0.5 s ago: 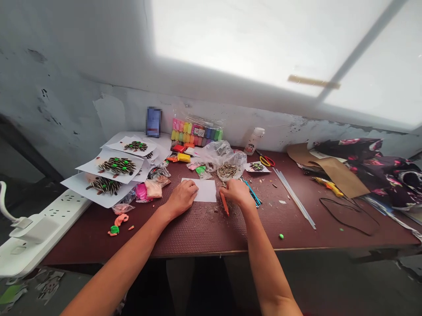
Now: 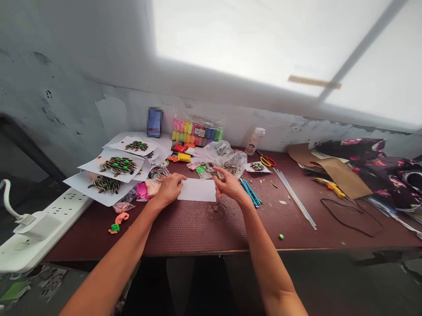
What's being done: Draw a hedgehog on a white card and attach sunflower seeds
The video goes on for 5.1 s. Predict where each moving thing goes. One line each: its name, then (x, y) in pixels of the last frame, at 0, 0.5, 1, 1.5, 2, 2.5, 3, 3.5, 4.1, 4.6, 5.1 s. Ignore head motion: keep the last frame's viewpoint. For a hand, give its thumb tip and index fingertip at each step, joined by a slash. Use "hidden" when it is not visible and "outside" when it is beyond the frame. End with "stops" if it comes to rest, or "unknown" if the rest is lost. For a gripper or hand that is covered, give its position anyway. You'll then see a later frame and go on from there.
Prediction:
orange marker pen: (218, 187) (203, 170) (199, 177) (201, 177) (201, 178) (202, 178) (200, 179) (195, 179) stops
left hand: (180, 182)/(187, 180) (183, 179)/(187, 180) (180, 184)/(187, 180) (177, 184)/(185, 181) (177, 180)/(182, 181) (178, 184)/(183, 182) (181, 190)/(183, 183) stops
right hand: (214, 178)/(210, 175) (200, 170)/(201, 177) (199, 177)/(195, 175) (196, 173)/(196, 182) (193, 180)/(195, 184) (193, 178)/(193, 180) (191, 178)/(194, 182) (187, 179)/(190, 183) (186, 179)/(187, 185) stops

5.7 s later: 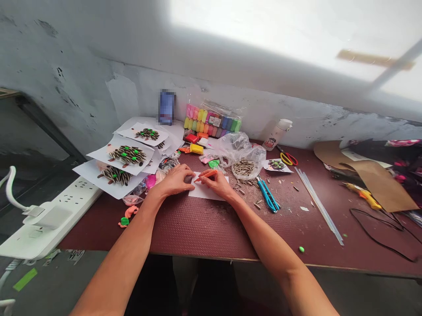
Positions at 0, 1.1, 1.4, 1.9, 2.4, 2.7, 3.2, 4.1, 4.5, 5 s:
orange marker pen: (206, 176) (206, 176) (206, 176) (206, 176) (206, 176) (208, 176) (213, 176) stops
left hand: (193, 187)/(195, 179) (193, 187)/(196, 178) (193, 187)/(195, 179) (193, 187)/(196, 179) (193, 187)/(196, 179) (193, 187)/(196, 179) (192, 187)/(195, 179) (196, 183)/(200, 176) (200, 188)/(204, 177) (200, 187)/(204, 177)
right hand: (198, 177)/(198, 184) (199, 177)/(196, 182) (198, 177)/(196, 182) (198, 179)/(195, 183) (199, 179)/(197, 183) (201, 179)/(198, 183) (207, 177)/(205, 181) stops

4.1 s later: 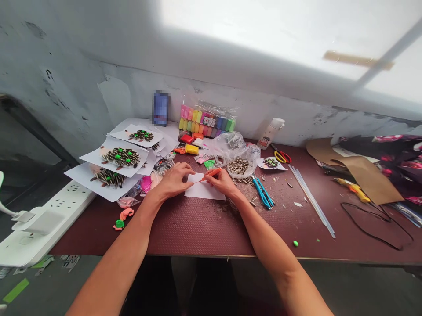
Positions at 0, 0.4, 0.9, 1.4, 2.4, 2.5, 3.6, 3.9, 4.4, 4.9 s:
orange marker pen: (210, 175) (210, 175) (211, 175) (212, 175) (217, 174) (218, 174) (227, 178) (227, 179) (228, 180) (231, 178)
right hand: (203, 176)/(202, 180) (204, 177)/(201, 181) (204, 176)/(201, 180) (205, 176)/(203, 179) (210, 174)/(207, 178) (210, 174)/(208, 178) (222, 180)/(217, 183) (223, 182)/(218, 185) (225, 183)/(219, 186) (226, 182)/(225, 186)

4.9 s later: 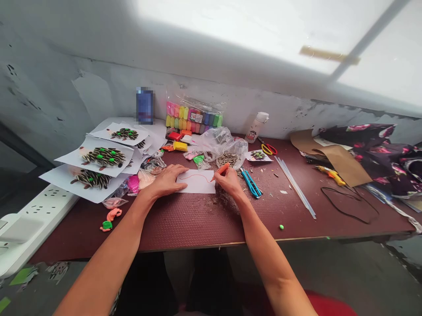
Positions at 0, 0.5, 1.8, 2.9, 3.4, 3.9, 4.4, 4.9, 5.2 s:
orange marker pen: (220, 171) (199, 175) (191, 176) (205, 182) (215, 179) (218, 177) (219, 175) (203, 173) (200, 175)
right hand: (216, 175)/(215, 179) (193, 176)/(190, 181) (183, 177)/(181, 178) (198, 184)/(195, 187) (210, 182)/(205, 185) (215, 179)/(210, 182) (213, 177)/(211, 180) (198, 172)/(197, 177) (195, 175)/(194, 178)

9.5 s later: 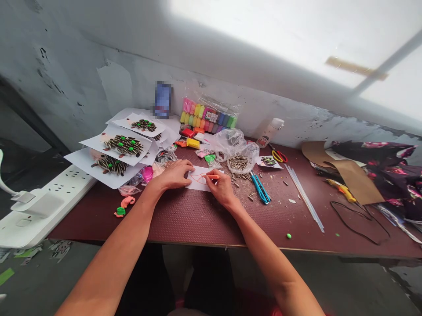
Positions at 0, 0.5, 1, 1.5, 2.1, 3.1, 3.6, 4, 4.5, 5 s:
orange marker pen: (211, 176) (209, 180) (217, 176) (222, 180) (213, 184) (221, 181) (223, 180) (222, 181) (223, 180) (235, 177)
left hand: (188, 180)/(195, 173) (188, 180)/(195, 173) (188, 180)/(195, 172) (190, 181)/(194, 173) (190, 182)/(194, 173) (189, 183)/(195, 173) (188, 183)/(193, 174) (188, 183)/(193, 174) (188, 183)/(194, 175) (188, 170)/(194, 167)
right hand: (206, 176)/(206, 181) (203, 179)/(201, 183) (210, 175)/(207, 178) (217, 177)/(217, 185) (208, 181)/(206, 187) (216, 178)/(216, 187) (219, 178)/(218, 186) (218, 179)/(216, 187) (220, 178)/(219, 187) (234, 171)/(236, 182)

